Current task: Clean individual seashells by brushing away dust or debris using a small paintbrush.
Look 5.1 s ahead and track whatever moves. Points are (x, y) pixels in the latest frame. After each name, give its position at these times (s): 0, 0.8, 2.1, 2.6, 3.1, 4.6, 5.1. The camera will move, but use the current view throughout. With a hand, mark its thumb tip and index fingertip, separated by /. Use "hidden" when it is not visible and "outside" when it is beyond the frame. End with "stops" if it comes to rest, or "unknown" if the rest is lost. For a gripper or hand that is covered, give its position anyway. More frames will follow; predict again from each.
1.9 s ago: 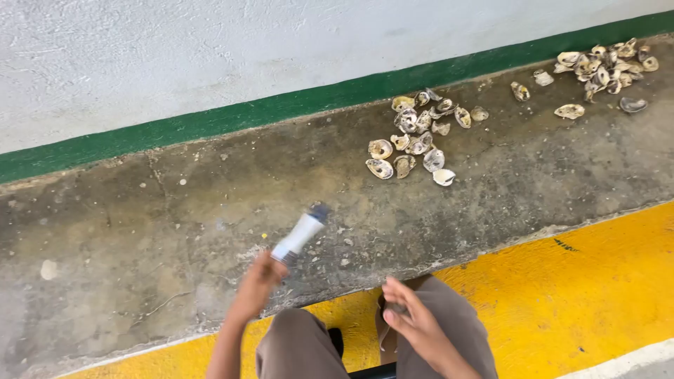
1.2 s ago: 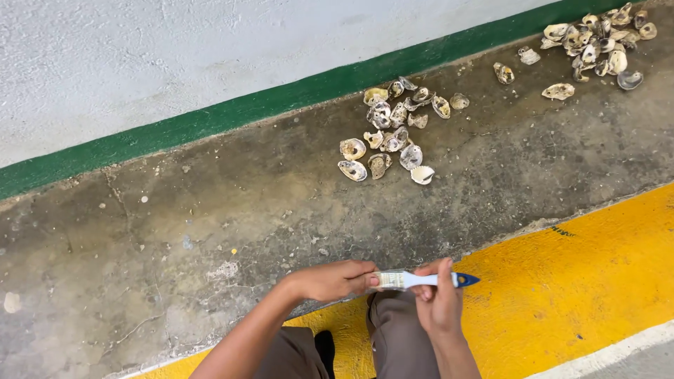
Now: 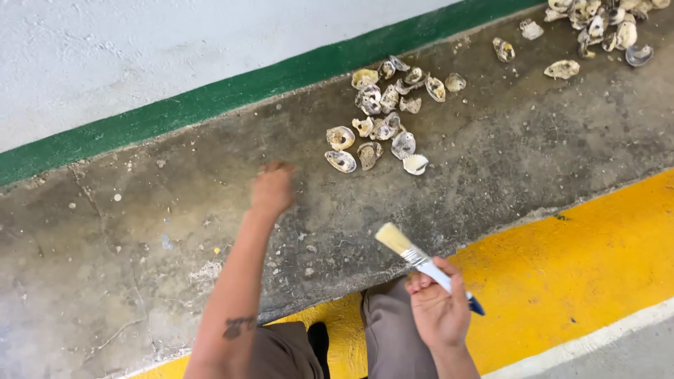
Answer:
white paintbrush with blue tip: (430, 268) (428, 280) (362, 292) (371, 272) (383, 274) hidden (372, 311)
clear plastic bristle cover: (285, 229) (285, 185) stops
oval oyster shell with dark spot: (340, 161) (331, 191) (308, 258) (303, 269) (304, 263) (340, 178) (359, 199)
left hand: (288, 193)/(292, 171) (326, 202)/(328, 182) (320, 271)/(313, 222) (322, 273)/(312, 231) (326, 269)/(310, 226) (353, 204)/(338, 172) (368, 220)/(350, 172)
right hand: (467, 278)/(446, 262) (449, 289)/(427, 275) (355, 293)/(354, 275) (363, 284)/(356, 265) (367, 279)/(370, 263) unknown

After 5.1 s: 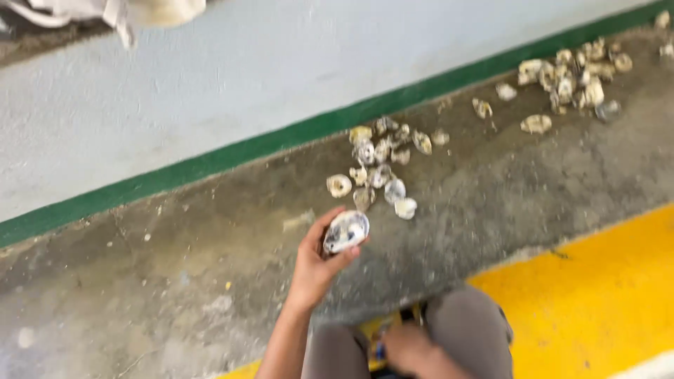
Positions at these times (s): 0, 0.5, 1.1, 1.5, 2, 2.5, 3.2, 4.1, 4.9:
white paintbrush with blue tip: (379, 347) (511, 257) (432, 257) (410, 252) (430, 228) (416, 219) (408, 228) (460, 259) (421, 288)
oval oyster shell with dark spot: (345, 232) (353, 224) (361, 231) (352, 238) (345, 231) (381, 226) (368, 238) (352, 251) (354, 261)
left hand: (357, 250)/(342, 211) (367, 243)/(349, 207) (373, 251)/(350, 218) (364, 258)/(343, 224) (357, 254)/(334, 221) (310, 234)/(305, 216) (300, 273)/(309, 254) (330, 260)/(346, 241) (329, 265)/(346, 249)
right hand: (387, 346)/(393, 346) (503, 260)/(508, 250) (407, 245)/(422, 246) (389, 250)/(406, 248) (415, 235)/(425, 208) (396, 223)/(408, 207) (386, 231)/(402, 211) (439, 256)/(448, 242) (408, 295)/(415, 274)

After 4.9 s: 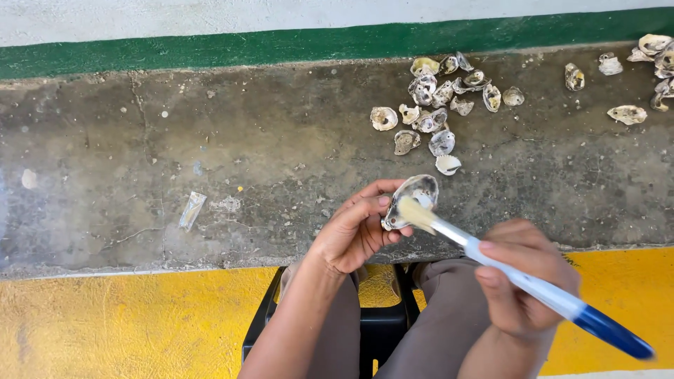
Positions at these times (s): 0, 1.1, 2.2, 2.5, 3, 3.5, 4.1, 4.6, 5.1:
white paintbrush with blue tip: (505, 265) (483, 239) (497, 259) (479, 248) (483, 244) (496, 242) (472, 235) (468, 238) (480, 235)
oval oyster shell with dark spot: (412, 202) (398, 196) (395, 195) (396, 196) (396, 194) (394, 195) (396, 192) (395, 191) (388, 189)
left hand: (385, 198)/(405, 186) (373, 196)/(394, 184) (371, 196)/(395, 180) (372, 195)/(393, 181) (369, 196)/(393, 178) (371, 201)/(385, 178) (388, 220)/(371, 163) (388, 219)/(371, 162) (388, 214)/(364, 162)
right hand: (485, 266)/(502, 247) (456, 231)/(471, 220) (474, 249)/(485, 237) (450, 240)/(463, 231) (456, 240)/(468, 227) (476, 244)/(487, 230) (462, 239)/(467, 227) (454, 238)/(462, 226) (477, 239)/(487, 223)

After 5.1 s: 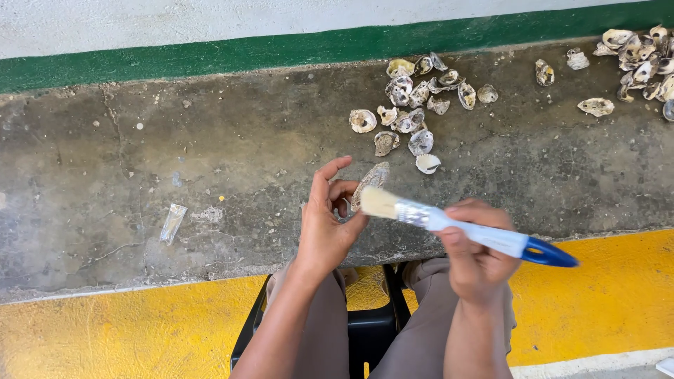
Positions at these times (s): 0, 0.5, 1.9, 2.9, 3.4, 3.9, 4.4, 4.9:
white paintbrush with blue tip: (461, 226) (469, 212) (471, 193) (437, 212) (450, 217) (440, 213) (449, 210) (429, 224)
oval oyster shell with dark spot: (370, 185) (359, 174) (356, 168) (368, 183) (359, 184) (362, 188) (370, 174) (359, 167)
left hand: (371, 210)/(345, 160) (362, 191)/(340, 158) (340, 182)/(336, 157) (355, 198)/(337, 160) (356, 199)/(336, 159) (358, 201)/(340, 163) (353, 197)/(337, 166) (341, 190)/(330, 165)
right hand: (458, 230)/(467, 213) (471, 214)/(477, 197) (464, 194)/(470, 178) (418, 213)/(434, 201) (434, 216)/(449, 202) (428, 216)/(438, 203) (440, 210)/(445, 200) (416, 230)/(427, 218)

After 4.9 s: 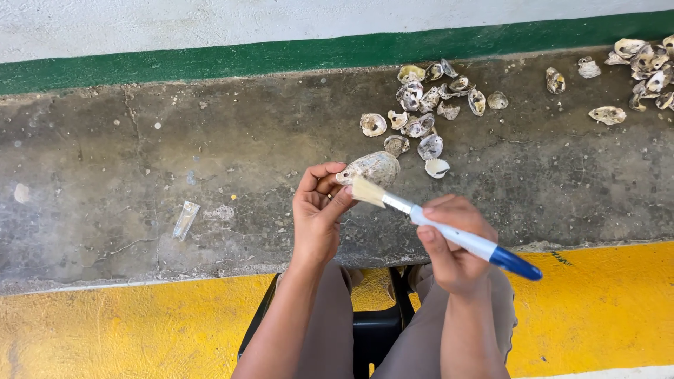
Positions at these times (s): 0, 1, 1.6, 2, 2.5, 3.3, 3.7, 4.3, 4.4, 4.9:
white paintbrush with blue tip: (437, 223) (469, 228) (461, 229) (502, 200) (488, 202) (498, 209) (479, 200) (435, 236) (442, 222) (449, 216)
oval oyster shell with dark spot: (370, 169) (373, 174) (374, 181) (370, 186) (374, 187) (371, 182) (366, 181) (364, 166) (365, 166) (371, 165)
left hand: (352, 191)/(341, 167) (338, 183)/(344, 175) (344, 187)/(341, 170) (342, 187)/(333, 169) (356, 196)/(342, 175) (352, 191)/(337, 173) (346, 192)/(340, 174) (344, 186)/(342, 168) (345, 185)/(342, 169) (351, 183)/(346, 169)
right hand: (424, 230)/(435, 217) (472, 232)/(479, 214) (465, 233)/(467, 217) (496, 200)/(500, 193) (478, 202)/(480, 194) (498, 205)/(498, 200) (478, 204)/(484, 194) (416, 245)/(418, 224) (422, 234)/(430, 214) (433, 229)/(440, 211)

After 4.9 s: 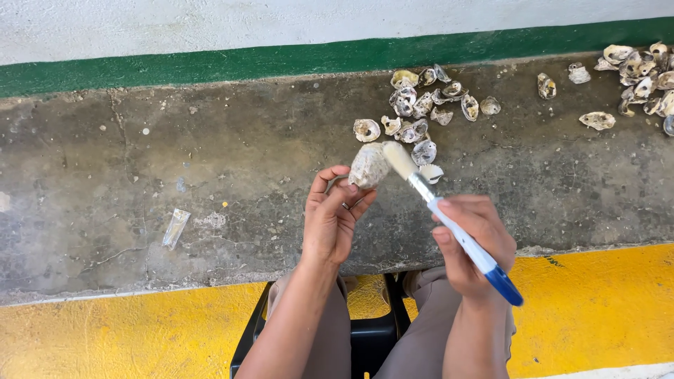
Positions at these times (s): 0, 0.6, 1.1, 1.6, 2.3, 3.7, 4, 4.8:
white paintbrush with blue tip: (448, 218) (430, 222) (431, 223) (440, 216) (431, 243) (436, 251) (445, 248) (451, 246)
oval oyster shell with dark spot: (369, 166) (373, 162) (376, 159) (375, 162) (377, 162) (391, 176) (394, 174) (371, 184)
left hand: (349, 184)/(343, 170) (351, 184)/(348, 168) (352, 183)/(350, 170) (350, 183)/(351, 177) (361, 189)/(347, 163) (376, 199)/(359, 172) (373, 200)/(358, 175) (357, 192)/(348, 180)
right hand: (432, 230)/(439, 213) (417, 225)/(421, 206) (421, 223)/(426, 207) (426, 230)/(430, 210) (421, 246)/(417, 237) (422, 255)/(420, 248) (432, 258)/(430, 247) (440, 253)/(442, 236)

